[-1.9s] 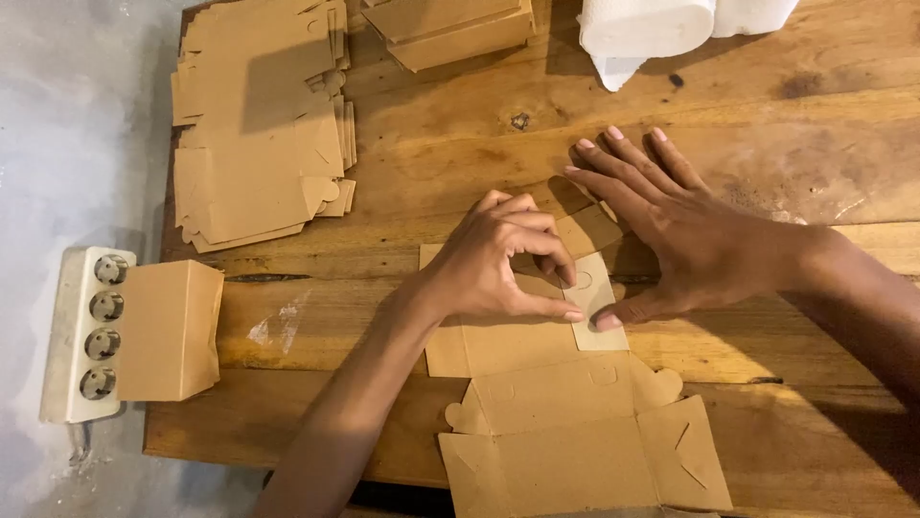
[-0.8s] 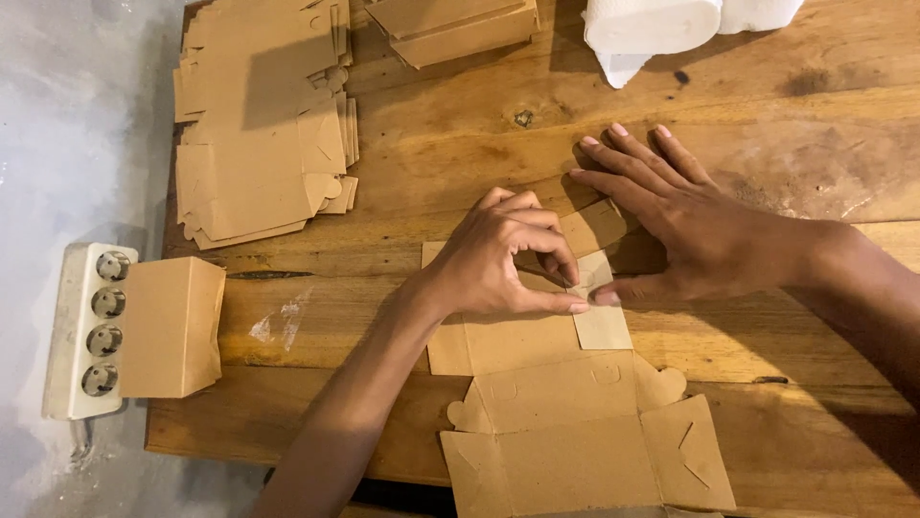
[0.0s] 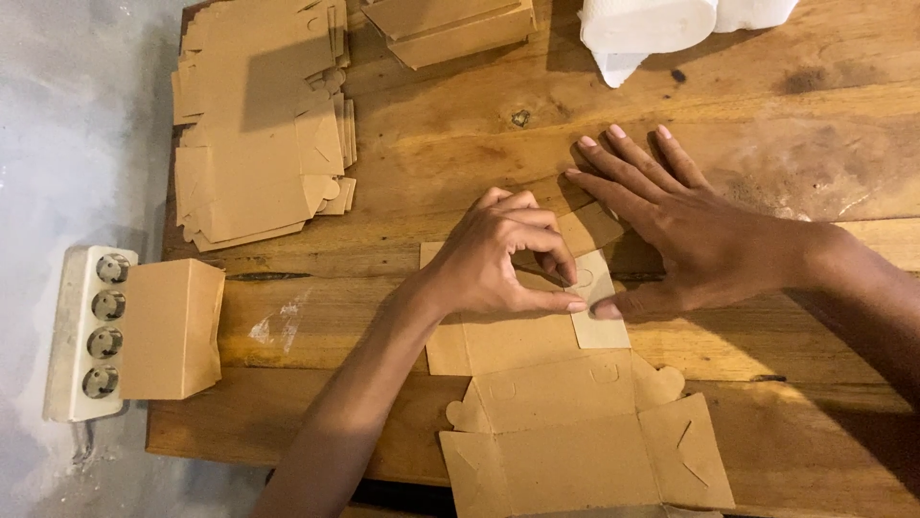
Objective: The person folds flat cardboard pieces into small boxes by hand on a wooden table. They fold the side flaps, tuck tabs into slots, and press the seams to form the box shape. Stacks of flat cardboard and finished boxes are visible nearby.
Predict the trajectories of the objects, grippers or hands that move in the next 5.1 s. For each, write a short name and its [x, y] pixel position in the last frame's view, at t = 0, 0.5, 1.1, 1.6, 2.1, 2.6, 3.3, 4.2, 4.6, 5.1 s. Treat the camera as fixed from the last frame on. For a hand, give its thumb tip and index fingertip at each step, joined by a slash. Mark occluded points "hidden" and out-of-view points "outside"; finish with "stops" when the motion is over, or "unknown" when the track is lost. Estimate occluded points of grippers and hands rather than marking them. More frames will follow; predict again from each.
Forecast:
left hand: [581, 316]/[566, 285] [580, 316]/[568, 285] [581, 315]/[566, 286] [571, 314]/[564, 287] [442, 330]/[413, 299] [446, 378]/[428, 317] [467, 360]/[464, 285] [466, 303]/[469, 240] [482, 349]/[460, 211] [487, 373]/[472, 218]
right hand: [600, 317]/[561, 165] [590, 261]/[561, 165] [597, 301]/[562, 166] [609, 357]/[559, 165] [603, 303]/[562, 168] [588, 259]/[557, 201] [575, 269]/[500, 265] [512, 350]/[480, 323] [522, 351]/[492, 323] [527, 351]/[485, 318]

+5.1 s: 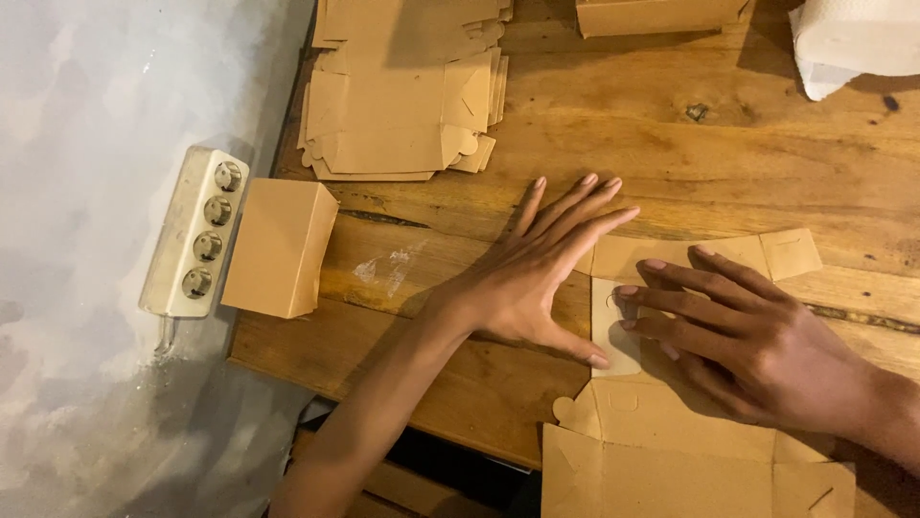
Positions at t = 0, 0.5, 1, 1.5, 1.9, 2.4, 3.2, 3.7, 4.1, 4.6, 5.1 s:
flat brown cardboard box blank: [684, 410] [687, 413] [690, 414] [689, 413] [688, 411] [689, 412] [689, 412] [690, 415] [674, 419] [629, 404] [686, 366]
left hand: [605, 371]/[633, 208] [607, 295]/[632, 201] [612, 303]/[634, 206] [607, 370]/[633, 205] [609, 363]/[633, 204] [611, 287]/[636, 205] [609, 361]/[637, 208] [624, 358]/[647, 228] [593, 272]/[619, 227] [439, 185]/[546, 162] [591, 258]/[579, 233]
right hand: [667, 359]/[630, 315] [669, 358]/[630, 313] [665, 364]/[628, 313] [668, 361]/[625, 322] [665, 360]/[628, 317] [666, 360]/[629, 315] [668, 361]/[628, 315] [665, 346]/[668, 322] [591, 334]/[633, 313] [817, 405]/[811, 358] [883, 324]/[856, 288]

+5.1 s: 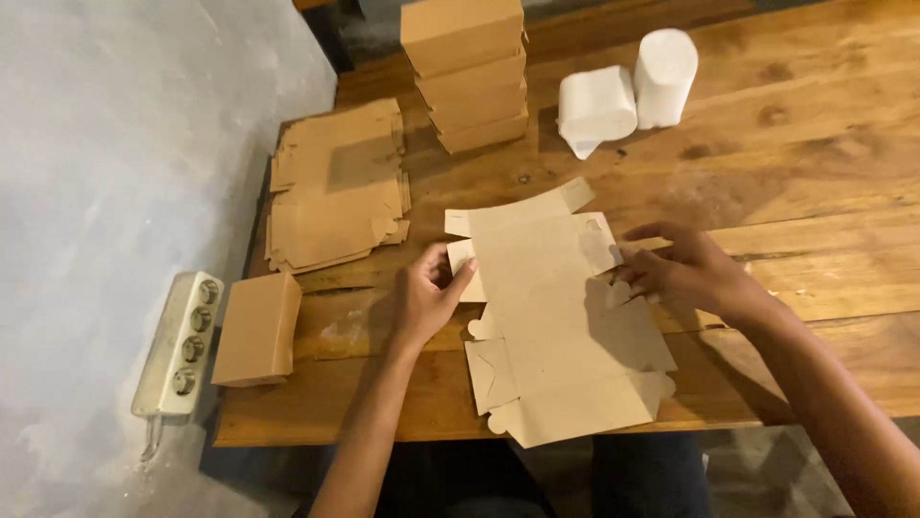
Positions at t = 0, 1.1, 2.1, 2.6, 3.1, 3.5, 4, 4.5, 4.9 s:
left hand: [474, 263]/[467, 255] [571, 267]/[558, 217] [581, 295]/[556, 218] stops
right hand: [628, 252]/[623, 243] [634, 281]/[645, 304] [595, 288]/[599, 258] [590, 305]/[554, 220] [590, 326]/[565, 194] [589, 336]/[562, 191] [595, 301]/[582, 249] [597, 307]/[568, 185] [591, 320]/[566, 218]

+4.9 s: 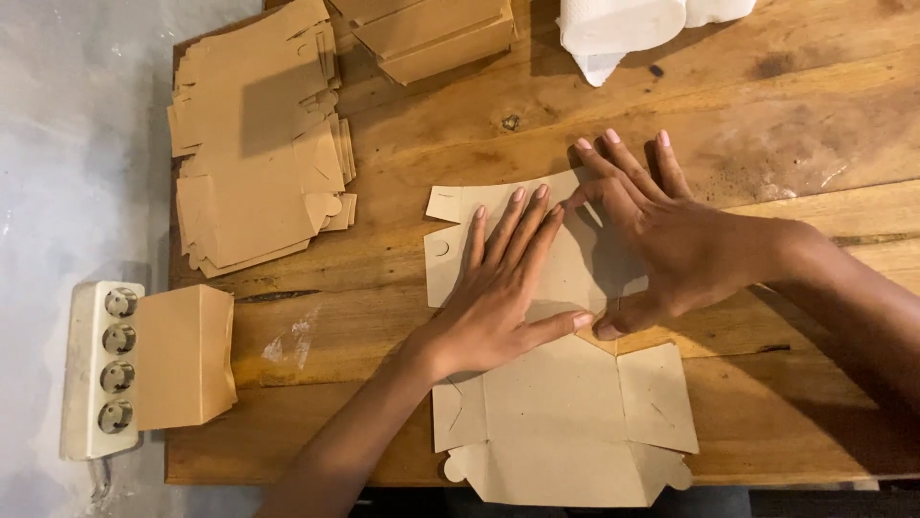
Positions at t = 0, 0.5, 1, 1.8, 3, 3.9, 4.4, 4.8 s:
left hand: [590, 321]/[561, 204] [589, 318]/[558, 208] [588, 317]/[559, 207] [587, 317]/[558, 208] [480, 268]/[481, 241] [422, 350]/[442, 335] [469, 337]/[467, 333] [470, 328]/[460, 304]
right hand: [604, 339]/[571, 192] [599, 363]/[558, 164] [609, 317]/[556, 167] [606, 330]/[550, 178] [606, 315]/[551, 188] [605, 350]/[548, 185] [604, 310]/[546, 198] [587, 353]/[519, 235]

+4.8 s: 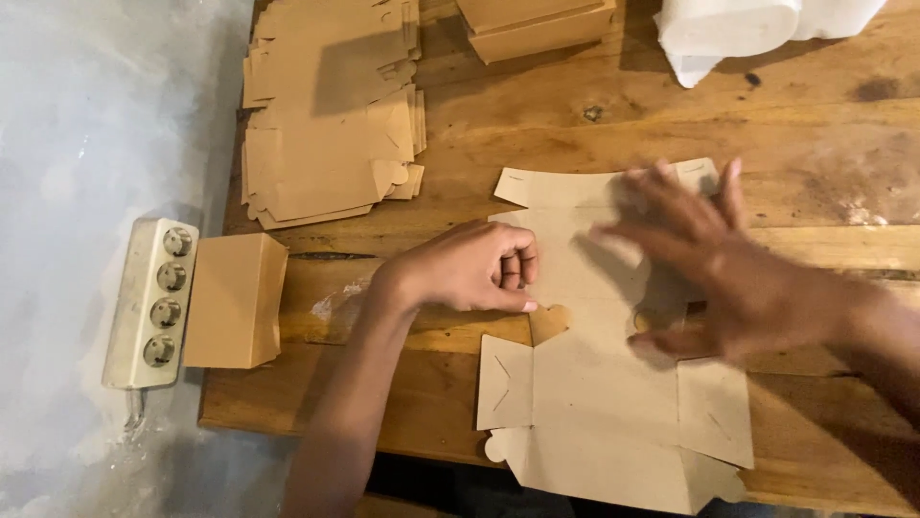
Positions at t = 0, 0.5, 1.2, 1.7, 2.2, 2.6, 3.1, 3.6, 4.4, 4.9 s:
left hand: [531, 312]/[523, 287] [531, 313]/[524, 279] [534, 349]/[534, 273] [531, 324]/[529, 274] [524, 301]/[530, 270] [531, 335]/[531, 278] [529, 333]/[533, 278] [524, 302]/[532, 274] [533, 343]/[534, 277] [534, 327]/[534, 274]
right hand: [647, 353]/[598, 225] [591, 345]/[557, 320] [578, 362]/[547, 322] [584, 354]/[559, 338] stops

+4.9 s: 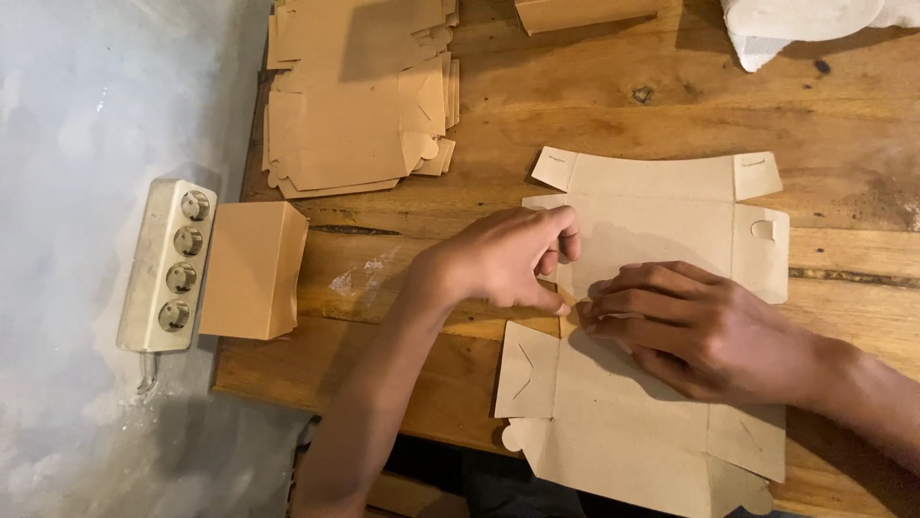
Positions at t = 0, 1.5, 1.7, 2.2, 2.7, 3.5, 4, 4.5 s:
flat brown cardboard box blank: [640, 327] [719, 384] [733, 288] [651, 324] [661, 332] [662, 316] stops
left hand: [562, 318]/[565, 263] [609, 332]/[611, 313] [603, 304]/[553, 287] [596, 224]/[558, 194] [706, 375]/[715, 290] [728, 359]/[711, 319] [729, 364]/[711, 332] [730, 370]/[711, 335]
right hand: [620, 351]/[587, 328] [843, 369]/[804, 348] [893, 320]/[869, 360] [834, 269]/[787, 327] [761, 309]/[727, 290] [726, 343]/[735, 155] [730, 283]/[733, 154] [728, 302]/[732, 156]

